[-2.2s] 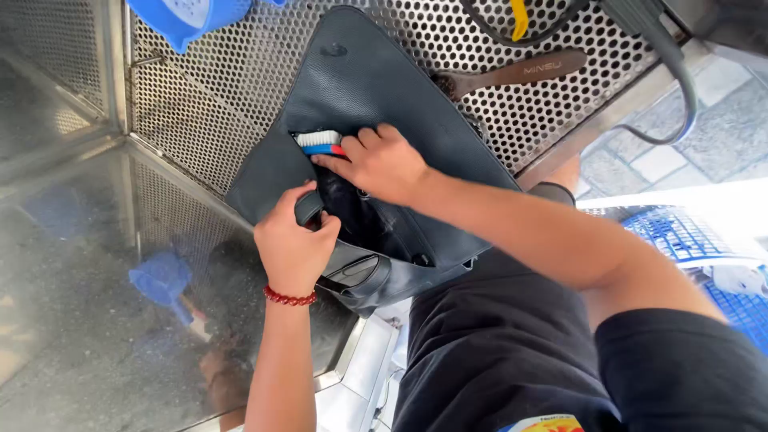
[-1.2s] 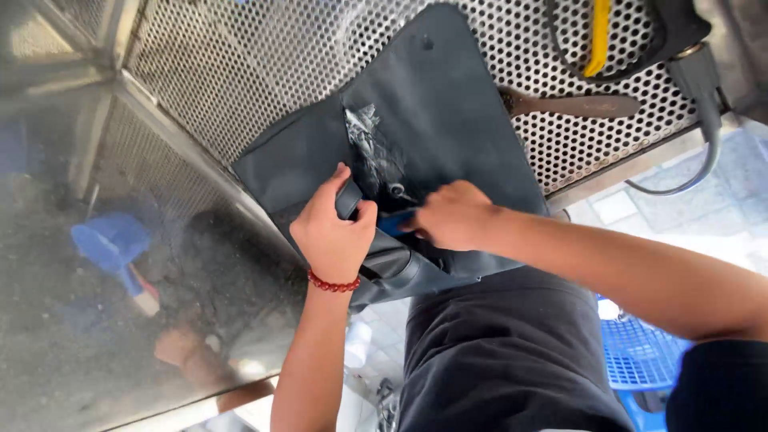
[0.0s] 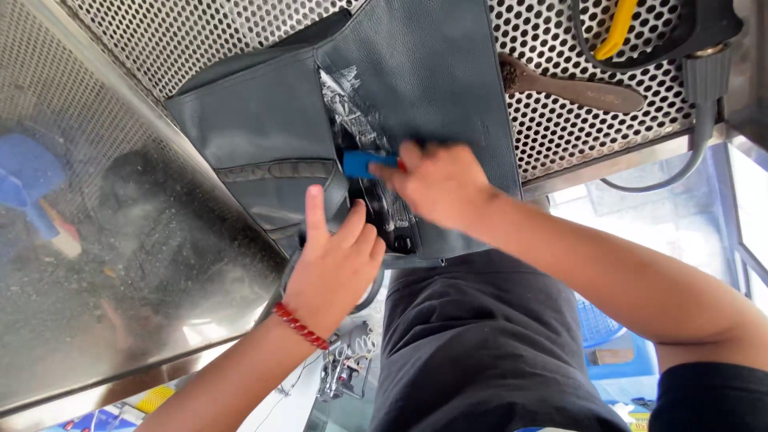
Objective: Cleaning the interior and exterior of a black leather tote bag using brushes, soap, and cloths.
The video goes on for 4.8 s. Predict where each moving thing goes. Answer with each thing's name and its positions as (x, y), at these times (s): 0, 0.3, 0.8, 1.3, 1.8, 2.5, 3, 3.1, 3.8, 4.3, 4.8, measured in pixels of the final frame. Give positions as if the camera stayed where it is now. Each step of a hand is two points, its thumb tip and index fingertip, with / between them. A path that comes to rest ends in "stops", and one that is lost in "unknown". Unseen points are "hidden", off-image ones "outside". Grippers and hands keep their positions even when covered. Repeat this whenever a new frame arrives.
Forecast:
black leather tote bag: (354, 138) (349, 150) (343, 155) (337, 145) (350, 152) (354, 145) (350, 146) (349, 142) (345, 137) (371, 126) (384, 130)
blue and red scrub brush: (372, 164) (395, 220) (412, 246) (386, 230) (338, 144) (317, 214) (297, 219) (293, 214) (257, 174) hidden hidden
left hand: (369, 252)/(363, 246) (363, 253)/(362, 252) (359, 254)/(362, 247) (353, 265)/(358, 261) (349, 271)/(358, 265) (320, 274)/(328, 264) (316, 266)/(323, 263) (318, 268)/(326, 266) (280, 302)/(288, 284) (331, 284)/(340, 273) (362, 260)/(368, 255)
right hand: (395, 182)/(373, 165) (415, 239)/(401, 228) (419, 250)/(408, 248) (414, 239)/(393, 237) (375, 193)/(338, 176) (345, 221)/(347, 218) (325, 227)/(324, 227) (336, 243)/(340, 243) (289, 195)/(252, 172) (296, 143)/(301, 134) (339, 198)/(344, 195)

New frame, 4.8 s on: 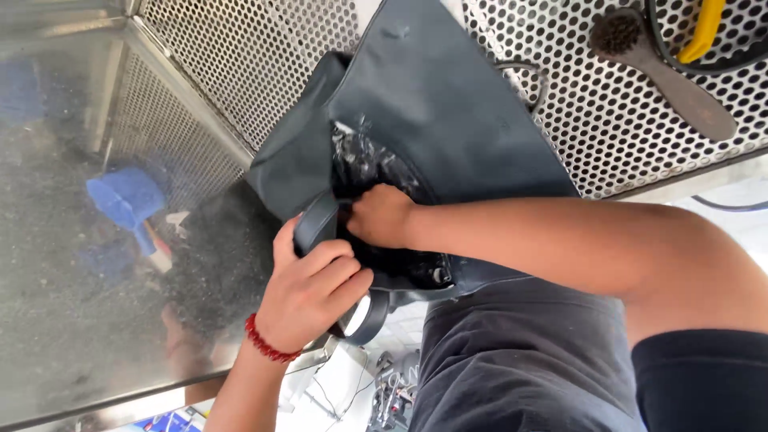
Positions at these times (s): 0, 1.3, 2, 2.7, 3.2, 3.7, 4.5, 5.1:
black leather tote bag: (390, 168) (372, 150) (371, 164) (370, 168) (455, 148) (450, 170) (420, 189) (384, 173)
left hand: (358, 280)/(362, 277) (323, 292)/(326, 282) (336, 310)/(337, 300) (358, 295)/(368, 280) (382, 258)/(360, 260) (353, 244)/(363, 246) (432, 286)/(405, 247) (294, 262)/(270, 251)
right hand: (362, 222)/(368, 220) (388, 261)/(388, 260) (388, 238)/(373, 217) (362, 238)/(361, 236) (380, 245)/(375, 241) (468, 261)/(455, 257) (416, 228)/(402, 219) (405, 180)/(413, 179)

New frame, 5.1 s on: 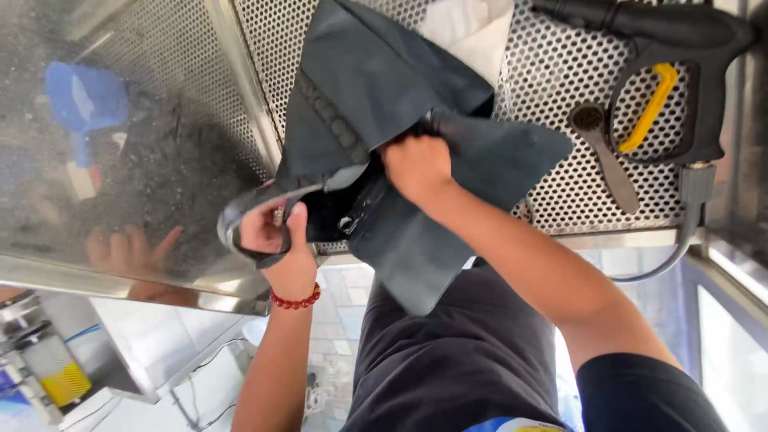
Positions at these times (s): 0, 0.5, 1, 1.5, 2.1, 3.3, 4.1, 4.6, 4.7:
black leather tote bag: (402, 144) (412, 152) (420, 244) (379, 250) (354, 263) (381, 244) (342, 260) (339, 257) (355, 258)
blue and red scrub brush: hidden (316, 197) (372, 239) (437, 229) (575, 206) (588, 88) stops
white cleaning cloth: (468, 34) (468, 34) (468, 34) (468, 34) (468, 34) (403, 176) (394, 206) (390, 218) (391, 221)
left hand: (293, 211)/(268, 195) (303, 183)/(294, 150) (302, 231)/(294, 205) (291, 241)/(291, 220) (278, 266)/(273, 246) (319, 299)/(294, 275) (294, 313)/(285, 298) (300, 321)/(281, 309) (303, 314)/(289, 302)
right hand: (383, 167)/(389, 169) (345, 189)/(349, 187) (391, 240)/(381, 226) (387, 229)/(407, 218) (587, 235)/(590, 170) (460, 205)/(430, 174) (379, 262)/(383, 259) (399, 219)/(401, 208) (398, 197)/(399, 187)

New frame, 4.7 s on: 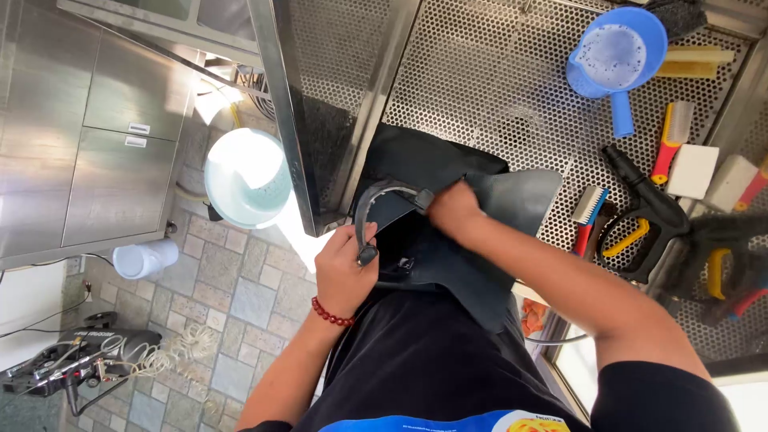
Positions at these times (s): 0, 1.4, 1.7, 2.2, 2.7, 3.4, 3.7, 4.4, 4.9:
black leather tote bag: (444, 222) (428, 208) (421, 206) (418, 211) (448, 201) (443, 192) (438, 188) (459, 234) (474, 220)
white cleaning cloth: (410, 227) (408, 275) (428, 275) (423, 280) (457, 296) (474, 322) (470, 328) (440, 313) (479, 218)
left hand: (372, 241)/(374, 225) (383, 243)/(385, 232) (386, 242)/(386, 235) (382, 248)/(384, 234) (400, 244)/(406, 233) (430, 259)/(414, 236) (432, 275)/(427, 241) (417, 269)/(413, 259) (402, 260)/(404, 252)
right hand: (431, 214)/(433, 208) (409, 277)/(390, 281) (415, 281)/(397, 282) (415, 282)/(402, 284) (443, 283)/(426, 279) (457, 306)/(443, 298) (464, 318)/(450, 312) (443, 317)/(428, 315) (486, 214)/(489, 207)

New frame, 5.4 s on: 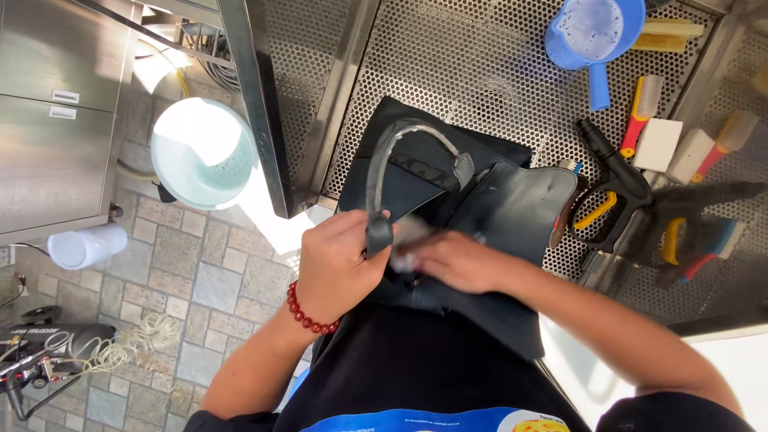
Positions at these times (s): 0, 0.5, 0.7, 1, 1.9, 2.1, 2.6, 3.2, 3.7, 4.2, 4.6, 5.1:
black leather tote bag: (456, 222) (440, 228) (426, 226) (426, 226) (462, 240) (455, 228) (473, 218) (503, 168) (498, 180) (491, 189) (459, 178) (465, 175)
white cleaning cloth: (408, 244) (467, 154) (520, 108) (455, 127) (424, 108) (544, 50) (419, 226) (437, 222) (464, 154) (479, 139) (485, 210) (519, 223)
left hand: (389, 234)/(389, 227) (386, 219)/(394, 212) (385, 216)/(391, 210) (376, 227)/(382, 222) (433, 176)/(447, 97) (415, 155)/(440, 94) (441, 199)/(442, 178) (406, 133)/(412, 126) (399, 228)/(415, 191) (399, 256)/(414, 229) (373, 229)/(392, 187) (365, 205)/(381, 171)
right hand: (414, 273)/(396, 270) (490, 180)/(479, 166) (514, 163)/(515, 143) (451, 153)/(473, 133) (455, 149)/(458, 132) (565, 71)/(561, 60) (424, 235)/(425, 218) (424, 256)/(426, 211) (445, 200)/(451, 168) (444, 209)/(429, 180) (494, 242)/(484, 223) (459, 271)/(460, 252)

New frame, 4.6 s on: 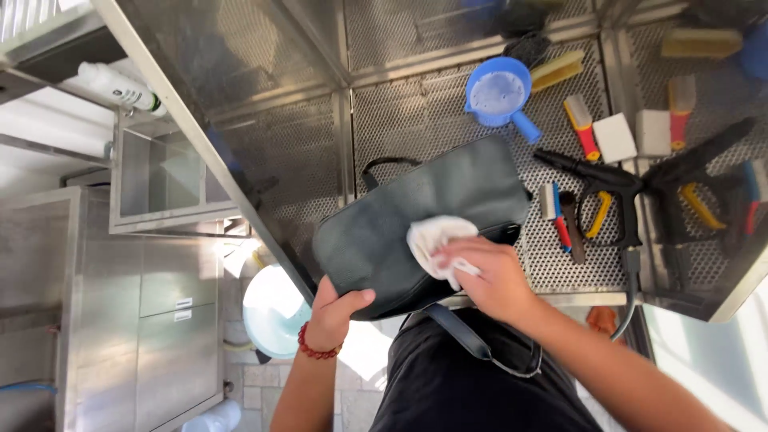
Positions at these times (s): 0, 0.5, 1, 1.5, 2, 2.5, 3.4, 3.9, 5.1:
black leather tote bag: (420, 228) (418, 224) (432, 243) (431, 242) (441, 238) (445, 240) (448, 244) (459, 238) (468, 248)
white cleaning cloth: (439, 245) (480, 245) (500, 277) (494, 345) (407, 279) (364, 301) (469, 329) (472, 290) (450, 344)
left hand: (365, 292)/(371, 254) (349, 275)/(352, 246) (372, 273)/(374, 237) (352, 277)/(372, 239) (344, 304)/(377, 241) (341, 288)/(387, 255) (324, 274)/(340, 236) (387, 286)/(393, 275) (381, 310)/(384, 289)
right hand: (458, 268)/(443, 256) (448, 303)/(442, 286) (478, 324)/(465, 310) (501, 368)/(468, 329) (414, 254)/(419, 220) (362, 295)/(365, 250) (474, 307)/(459, 297) (474, 272)/(484, 259) (434, 335)/(421, 333)

